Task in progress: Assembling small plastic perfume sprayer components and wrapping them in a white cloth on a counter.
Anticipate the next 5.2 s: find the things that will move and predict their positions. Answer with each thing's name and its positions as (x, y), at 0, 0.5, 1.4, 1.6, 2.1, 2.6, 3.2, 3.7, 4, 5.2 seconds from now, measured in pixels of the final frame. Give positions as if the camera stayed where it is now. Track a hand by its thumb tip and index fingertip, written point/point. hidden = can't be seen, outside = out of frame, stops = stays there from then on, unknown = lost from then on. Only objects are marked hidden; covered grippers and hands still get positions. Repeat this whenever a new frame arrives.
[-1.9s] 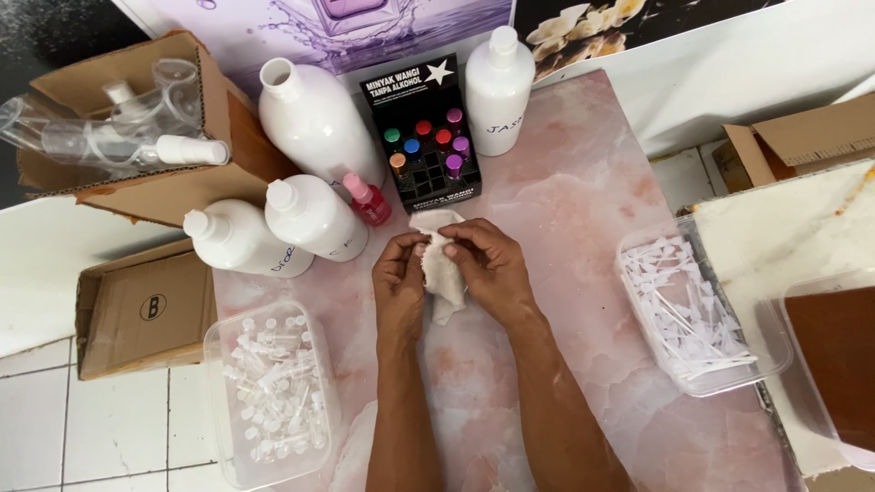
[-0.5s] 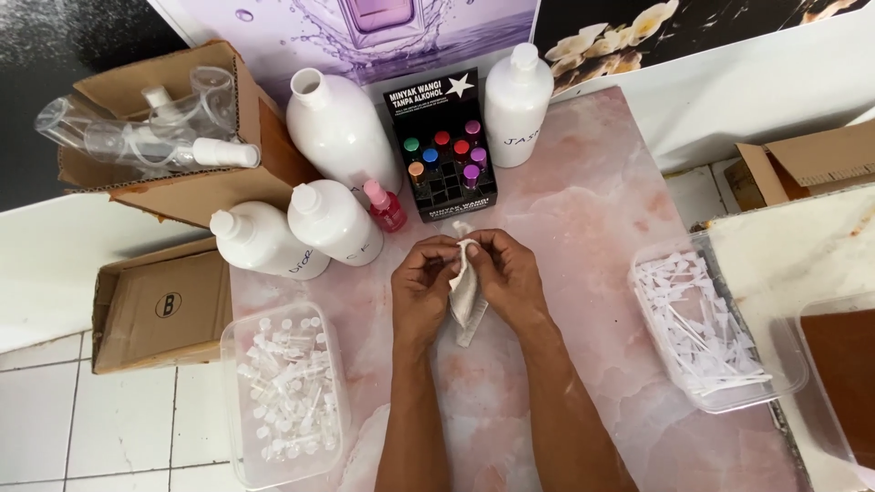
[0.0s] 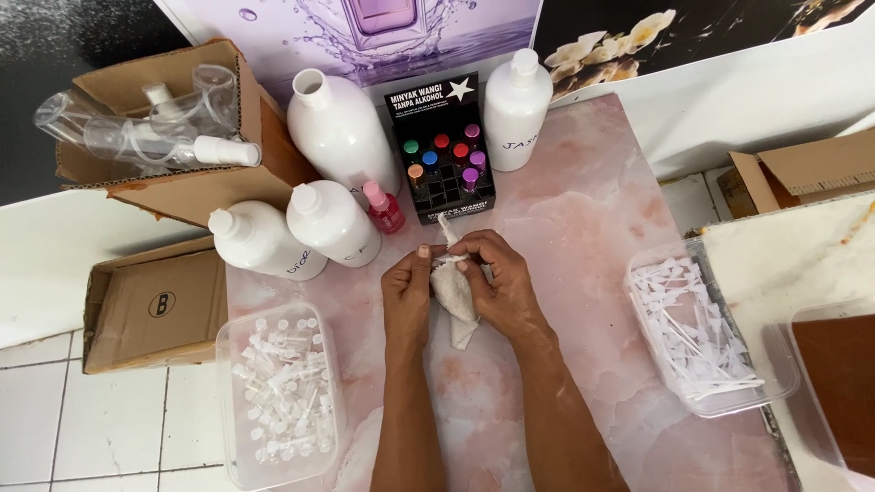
left hand: (420, 245)/(446, 244) (462, 269)/(459, 255) (447, 261)/(462, 254) (430, 253)/(457, 260) (447, 268)/(452, 246) (432, 249)/(445, 252) (452, 263)/(445, 248) (449, 263)/(443, 250) (461, 267)/(455, 257) (457, 267)/(452, 237)
right hand: (459, 259)/(448, 252) (468, 252)/(461, 249) (466, 253)/(460, 251) (463, 256)/(455, 253) (473, 247)/(462, 243) (451, 262)/(449, 248) (455, 257)/(450, 244) (458, 250)/(450, 233) (459, 255)/(452, 235) (460, 243)/(454, 234)

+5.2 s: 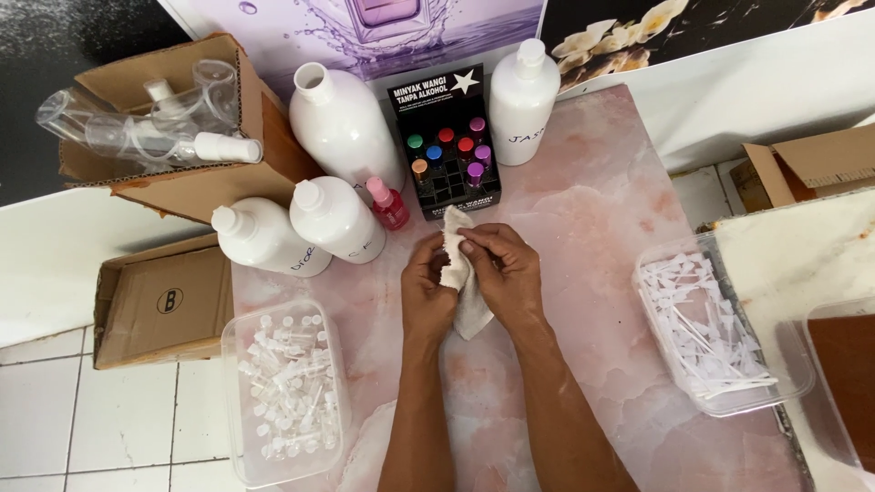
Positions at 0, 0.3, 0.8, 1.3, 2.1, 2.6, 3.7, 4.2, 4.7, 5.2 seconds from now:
white cloth: (459, 273) (450, 256) (451, 265) (444, 263) (447, 263) (452, 275) (439, 257) (452, 282) stops
left hand: (462, 263)/(456, 233) (443, 265)/(436, 230) (445, 253)/(442, 245) (434, 257)/(429, 248) (437, 251)/(446, 248) (444, 261)/(444, 255) (439, 254)/(440, 246) (434, 262)/(434, 259) (424, 255)/(427, 253) (439, 254)/(437, 250)
right hand: (464, 239)/(458, 230) (458, 250)/(446, 230) (460, 257)/(447, 246) (456, 260)/(452, 237) (459, 267)/(445, 255) (457, 263)/(447, 248) (459, 259)/(455, 243) (458, 273)/(457, 261) (447, 280)/(451, 255) (455, 264)/(454, 243)

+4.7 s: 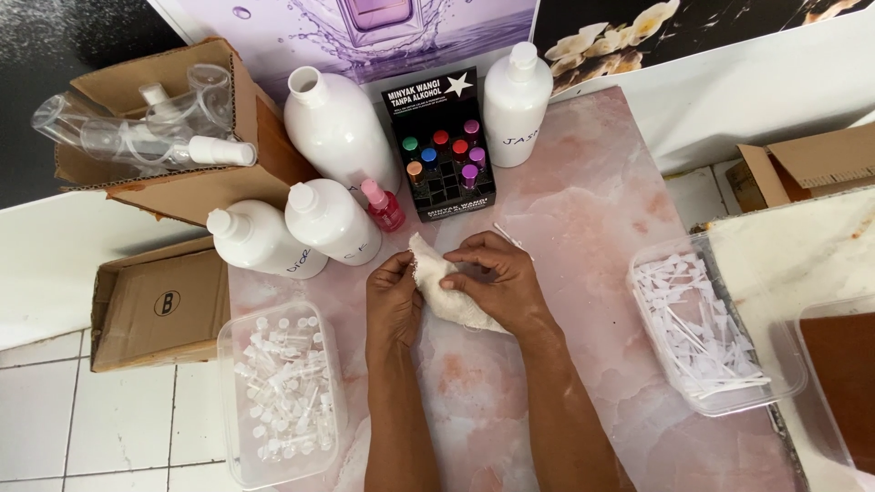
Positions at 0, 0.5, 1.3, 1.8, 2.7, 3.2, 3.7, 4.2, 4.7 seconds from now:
white cloth: (443, 288) (447, 285) (465, 285) (459, 292) (446, 276) (448, 290) (443, 291) (459, 286) (458, 295)
left hand: (419, 258)/(422, 256) (434, 256)/(432, 253) (453, 262)/(452, 255) (432, 250)/(445, 263) (413, 253)/(438, 243) (427, 253)/(442, 245) (429, 251)/(430, 254) (447, 260)/(447, 249) (425, 250)/(446, 271)
right hand: (442, 282)/(445, 257) (450, 267)/(449, 245) (455, 260)/(449, 252) (448, 265)/(438, 252) (469, 249)/(439, 238) (447, 268)/(448, 256) (444, 274)/(443, 248) (458, 255)/(456, 243) (450, 262)/(442, 251)

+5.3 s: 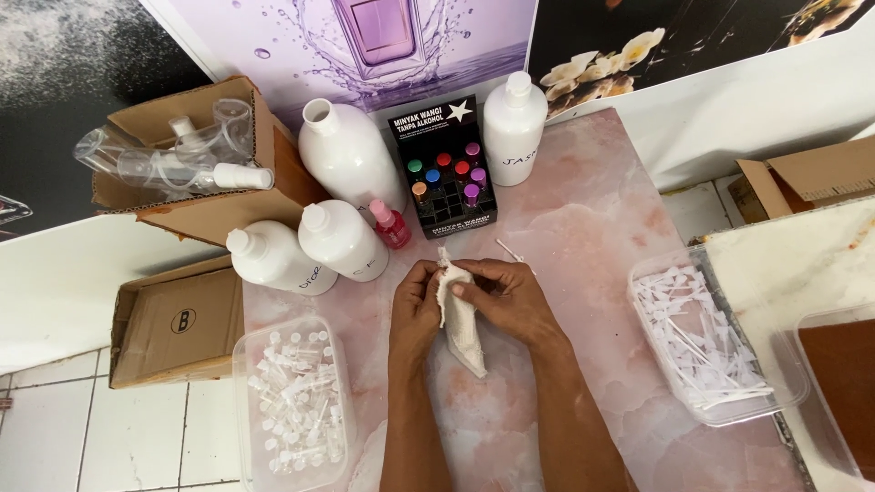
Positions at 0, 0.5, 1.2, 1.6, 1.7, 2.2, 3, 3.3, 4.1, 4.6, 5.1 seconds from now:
white cloth: (458, 312) (461, 303) (445, 296) (453, 301) (454, 299) (461, 300) (463, 307) (470, 301) (465, 309) (459, 299) (451, 285)
left hand: (439, 268)/(452, 278) (447, 272)/(447, 262) (439, 272)/(434, 272) (435, 274)/(435, 274) (432, 271)/(434, 270) (448, 279)/(448, 265) (429, 263)/(448, 298) (441, 268)/(452, 268) (434, 263)/(448, 282) (442, 258)/(450, 271) (431, 266)/(437, 256)
right hand: (452, 290)/(450, 265) (459, 267)/(450, 259) (460, 269)/(452, 262) (460, 279)/(460, 266) (458, 278)/(456, 262) (458, 284)/(451, 264) (444, 285)/(442, 268) (452, 274)/(452, 258) stops

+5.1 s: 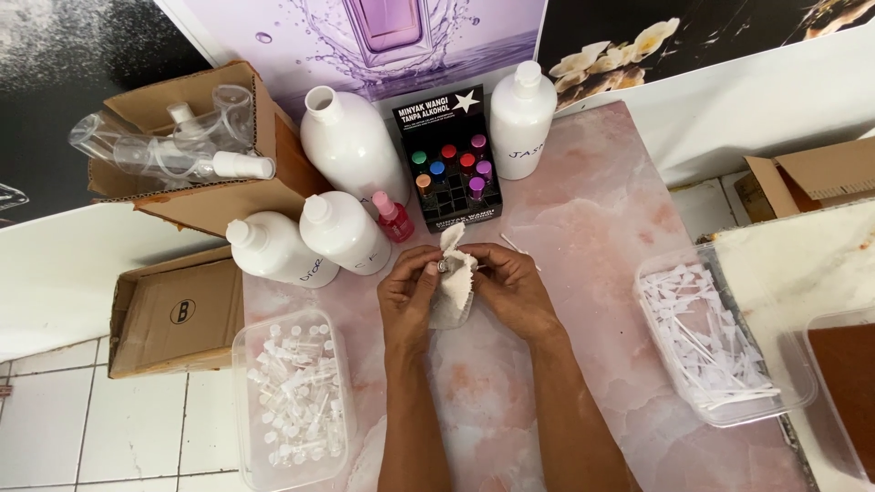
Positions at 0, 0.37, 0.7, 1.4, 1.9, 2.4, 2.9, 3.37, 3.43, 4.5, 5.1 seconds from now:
left hand: (434, 261)/(441, 251) (450, 268)/(444, 254) (452, 268)/(449, 251) (460, 273)/(458, 260) (455, 271)/(459, 251) (455, 268)/(456, 250) (470, 272)/(462, 261) (467, 271)/(459, 246) (463, 272)/(458, 247) (442, 263)/(448, 261) (445, 262)/(453, 285)
right hand: (459, 273)/(452, 250) (465, 272)/(456, 249) (467, 267)/(456, 256) (466, 263)/(465, 260) (460, 263)/(463, 258) (467, 260)/(463, 259) (466, 255)/(468, 260) (460, 259)/(458, 261) (459, 260)/(456, 260) (456, 272)/(449, 257) (470, 257)/(461, 280)

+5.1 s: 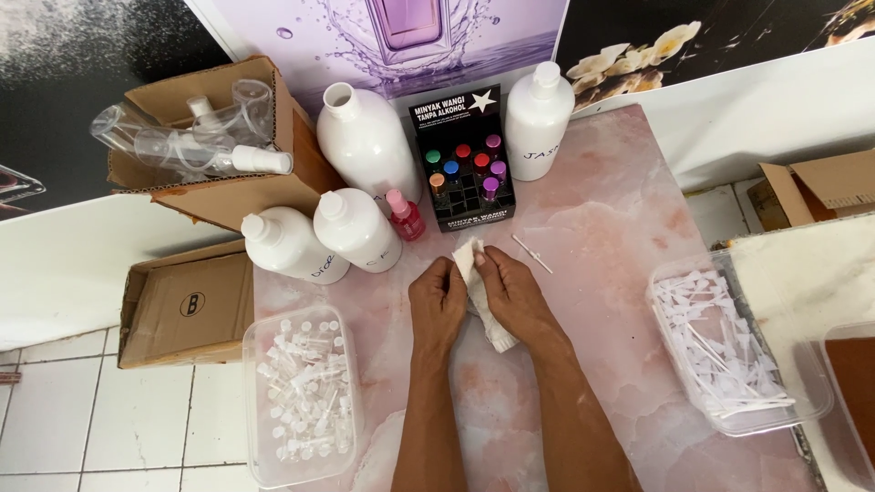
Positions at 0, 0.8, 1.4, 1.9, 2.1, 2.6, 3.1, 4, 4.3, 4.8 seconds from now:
white cloth: (477, 290) (476, 287) (471, 289) (463, 274) (459, 277) (465, 286) (463, 289) (454, 273) (445, 280) (451, 287)
left hand: (456, 261)/(464, 284) (452, 262)/(462, 271) (441, 256)/(456, 264) (427, 253)/(436, 257) (427, 254)/(433, 258) (442, 256)/(449, 260) (482, 286)/(482, 277) (459, 265)/(447, 262) (441, 265)/(436, 257) (450, 265)/(451, 259)
right hand: (481, 257)/(472, 280) (475, 254)/(467, 260) (472, 265)/(456, 241) (447, 289)/(480, 256) (441, 294)/(456, 271) (468, 255)/(469, 249) (461, 269)/(462, 248) (452, 273)/(450, 273) (465, 267)/(447, 258) (462, 274)/(462, 255)

